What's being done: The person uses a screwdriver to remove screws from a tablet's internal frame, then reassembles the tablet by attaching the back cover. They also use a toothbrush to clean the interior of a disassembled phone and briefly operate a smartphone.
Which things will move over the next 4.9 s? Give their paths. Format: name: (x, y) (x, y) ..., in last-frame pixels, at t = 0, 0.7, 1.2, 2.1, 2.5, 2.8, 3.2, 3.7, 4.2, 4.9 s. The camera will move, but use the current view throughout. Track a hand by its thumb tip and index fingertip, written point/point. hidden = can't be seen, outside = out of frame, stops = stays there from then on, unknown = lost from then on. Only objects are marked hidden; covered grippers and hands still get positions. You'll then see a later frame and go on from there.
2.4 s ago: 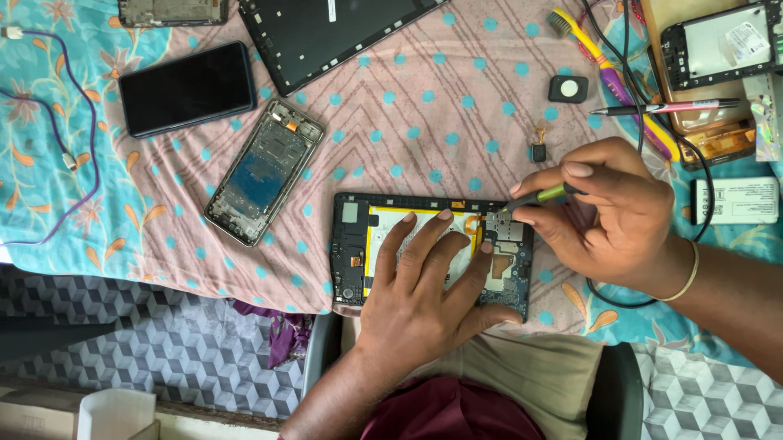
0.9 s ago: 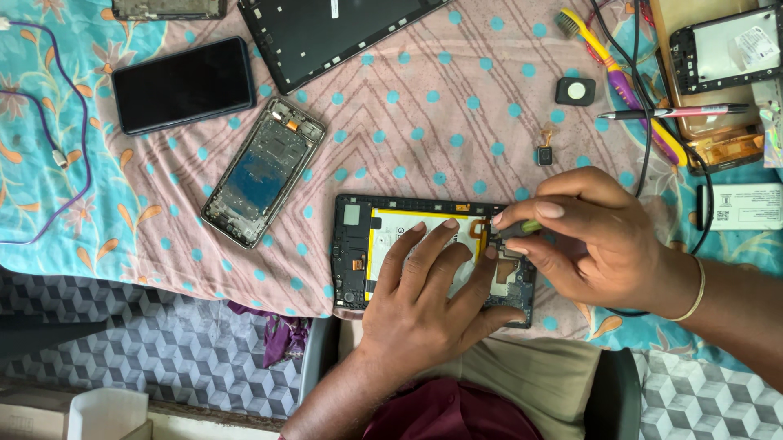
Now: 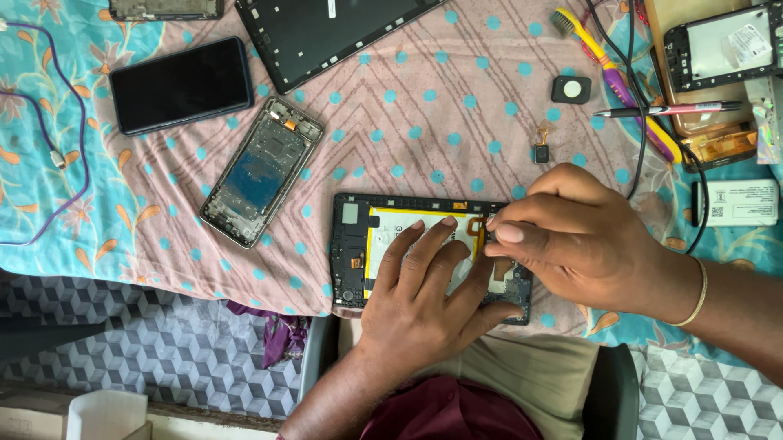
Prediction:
green and black screwdriver: (502, 232) (508, 235) (596, 147) hidden hidden hidden hidden hidden hidden hidden
left hand: (519, 313)/(485, 255) (517, 310)/(483, 254) (499, 315)/(476, 273) (459, 334)/(425, 262) (486, 339)/(450, 250) (493, 341)/(457, 243) (500, 320)/(473, 228) (500, 317)/(491, 258) (481, 324)/(486, 276) (499, 324)/(453, 256)
right hand: (488, 256)/(489, 226) (496, 255)/(506, 217) (558, 170)/(635, 103) (556, 147)/(521, 117) (551, 145)/(527, 115) (553, 147)/(530, 118) (546, 148)/(525, 121) stops

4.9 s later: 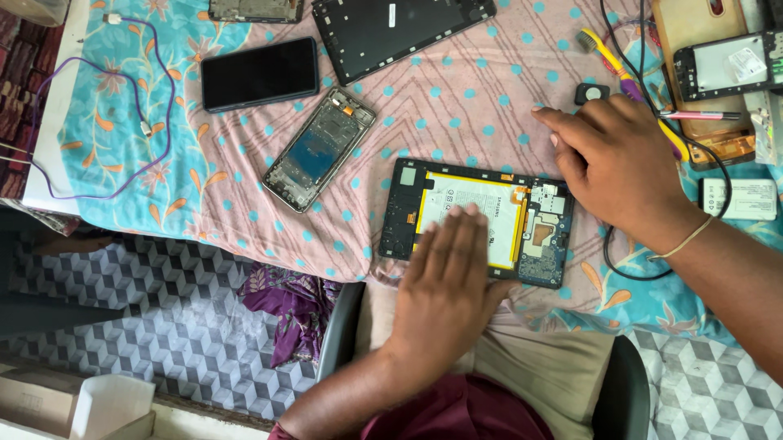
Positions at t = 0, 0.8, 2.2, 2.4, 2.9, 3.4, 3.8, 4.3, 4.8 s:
left hand: (512, 288)/(475, 223) (466, 270)/(423, 216) (546, 296)/(535, 207) (554, 294)/(533, 200) (550, 281)/(539, 199) (545, 280)/(544, 222) (547, 282)/(544, 226) (546, 281)/(542, 224) (552, 289)/(540, 201)
right hand: (558, 145)/(539, 119) (565, 143)/(545, 120) (559, 137)/(555, 94) (553, 142)/(551, 96) (555, 168)/(557, 101) (557, 202)/(556, 118) (555, 194)/(553, 113) (547, 200)/(547, 115) (567, 157)/(572, 95)

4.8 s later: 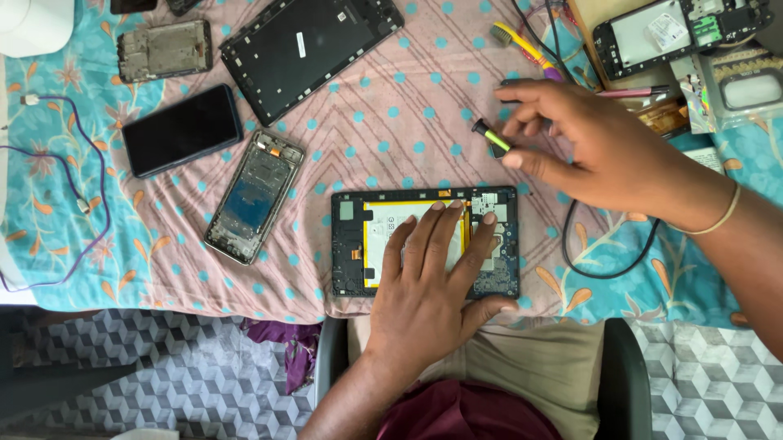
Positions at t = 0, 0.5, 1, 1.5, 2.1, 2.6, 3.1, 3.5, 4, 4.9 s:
green and black screwdriver: (502, 144) (514, 157) (671, 29) (539, 119) (583, 96) (615, 88) (630, 140) (663, 128) (522, 214) (534, 226)
small black module with orange flex cable: (497, 152) (497, 152) (497, 152) (498, 157) (559, 159) (585, 149) (542, 183) (511, 208) (475, 236) (494, 228)
left hand: (517, 309)/(486, 219) (522, 312)/(483, 216) (519, 314)/(481, 220) (520, 315)/(483, 221) (523, 316)/(460, 221) (518, 314)/(458, 226) (510, 298)/(480, 252) (490, 289)/(461, 271) (477, 281)/(453, 248) (379, 294)/(341, 286)
right hand: (506, 167)/(498, 100) (533, 183)/(549, 141) (665, 50)/(659, 45) (537, 143)/(544, 115) (572, 129)/(581, 100) (596, 113)/(585, 99) (612, 166)/(604, 131) (632, 152)/(629, 132) (494, 241)/(502, 234) (516, 239)/(499, 216)

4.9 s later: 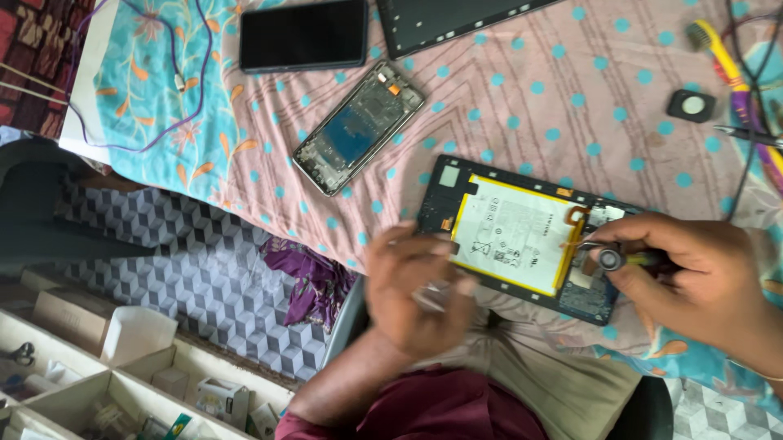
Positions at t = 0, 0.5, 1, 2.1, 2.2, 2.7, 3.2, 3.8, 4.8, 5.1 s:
green and black screwdriver: (639, 259) (598, 245) (471, 169) (749, 114) (732, 117) (496, 189) (483, 178) (521, 167) (777, 148) (726, 171)
small black module with orange flex cable: (589, 246) (550, 229) (448, 183) (661, 164) stops
black square part with white circle: (691, 105) (691, 105) (691, 105) (663, 123) (660, 125) (459, 178) (447, 180) (462, 182) (626, 93) (626, 93)
left hand: (470, 270)/(444, 248) (432, 268)/(412, 233) (432, 268)/(413, 234) (437, 277)/(427, 237) (437, 273)/(424, 236) (452, 226)/(438, 189) (447, 218)/(432, 191) (440, 224)/(432, 189) (431, 226)/(430, 199) (433, 227)/(431, 199)
right hand: (610, 265)/(601, 236) (577, 256)/(574, 223) (475, 179)/(463, 165) (729, 148)/(740, 105) (691, 160)/(688, 124) (504, 206)/(471, 173) (485, 192)/(449, 163) (532, 181)/(520, 158) (733, 167)/(725, 112) (703, 183)/(702, 154)

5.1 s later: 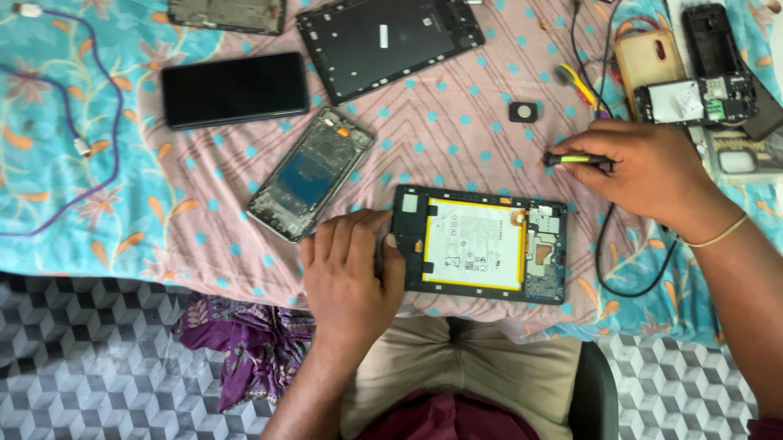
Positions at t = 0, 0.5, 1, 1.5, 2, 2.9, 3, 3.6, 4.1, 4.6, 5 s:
green and black screwdriver: (582, 159) (440, 206) (441, 195) (432, 205) (432, 208) (430, 188) (430, 188) (434, 195) (443, 183) (435, 183) (441, 176)
small black module with orange flex cable: (553, 160) (406, 200) (403, 196) (398, 192) (401, 187) hidden hidden (402, 192) stops
left hand: (389, 240)/(383, 213) (378, 243)/(376, 212) (384, 245)/(380, 209) (387, 246)/(384, 209) (391, 248)/(389, 205) (392, 249)/(394, 205) (393, 250)/(397, 207) (397, 254)/(398, 212) (393, 250)/(393, 207) stops
right hand: (570, 170)/(566, 149) (444, 204)/(430, 191) (439, 203)/(413, 185) (439, 210)/(418, 195) (443, 206)/(411, 194) (418, 202)/(414, 184) (418, 201)/(417, 185) (438, 205)/(419, 194) (432, 193)/(413, 172) (416, 197)/(413, 177) (422, 189)/(419, 172)

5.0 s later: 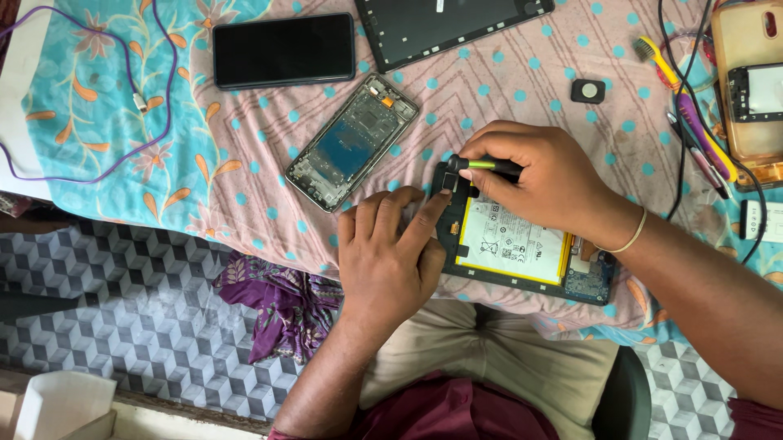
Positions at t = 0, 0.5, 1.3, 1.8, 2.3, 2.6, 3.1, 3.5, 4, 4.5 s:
green and black screwdriver: (489, 165) (496, 152) (515, 136) (593, 111) (562, 138) (586, 154) (586, 154) (586, 154) (586, 154) hidden
black tablet back cover: (448, 20) (448, 20) (448, 20) (448, 20) (448, 20) (448, 20) (448, 20) (448, 20) outside outside
left hand: (430, 238)/(439, 192) (471, 268)/(460, 229) (456, 252)/(439, 226) (455, 252)/(442, 225) (454, 253)/(442, 223) (456, 253)/(441, 223) (456, 252)/(442, 221) (456, 238)/(452, 202) (436, 39)/outside outside
right hand: (468, 177)/(467, 159) (471, 164)/(470, 147) (489, 145)/(485, 137) (585, 130)/(584, 107) (573, 179)/(571, 149) (505, 281)/(495, 222) (467, 243)/(449, 187) (465, 252)/(461, 172) (463, 242)/(464, 159) (522, 138)/(539, 108)

